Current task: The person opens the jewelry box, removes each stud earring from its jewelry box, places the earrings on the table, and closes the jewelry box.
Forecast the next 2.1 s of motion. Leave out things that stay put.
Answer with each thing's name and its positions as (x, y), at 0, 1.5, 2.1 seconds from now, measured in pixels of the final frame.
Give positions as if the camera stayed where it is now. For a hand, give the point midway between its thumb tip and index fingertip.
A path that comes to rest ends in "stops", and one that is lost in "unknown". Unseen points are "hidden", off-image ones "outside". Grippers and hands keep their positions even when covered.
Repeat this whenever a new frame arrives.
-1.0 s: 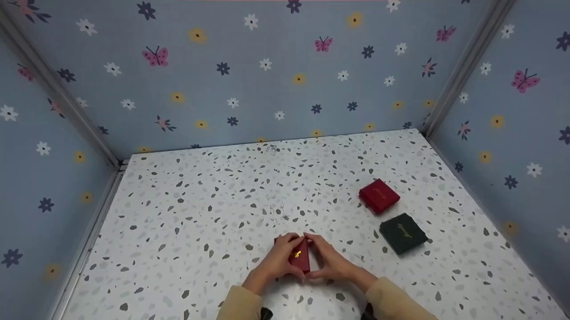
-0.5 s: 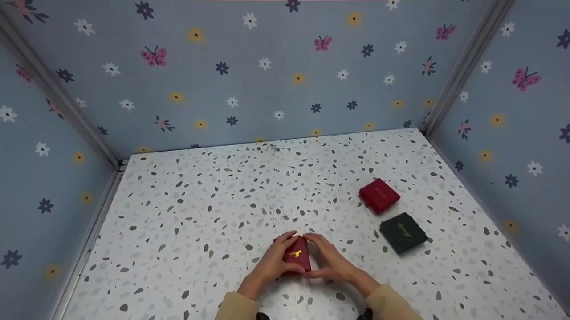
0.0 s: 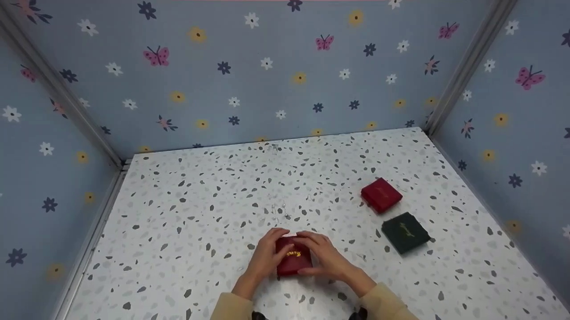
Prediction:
dark red jewelry box with gold lettering: (293, 256) (305, 247) (323, 225)
left hand: (286, 233) (254, 221) (251, 211)
right hand: (289, 251) (298, 246) (316, 224)

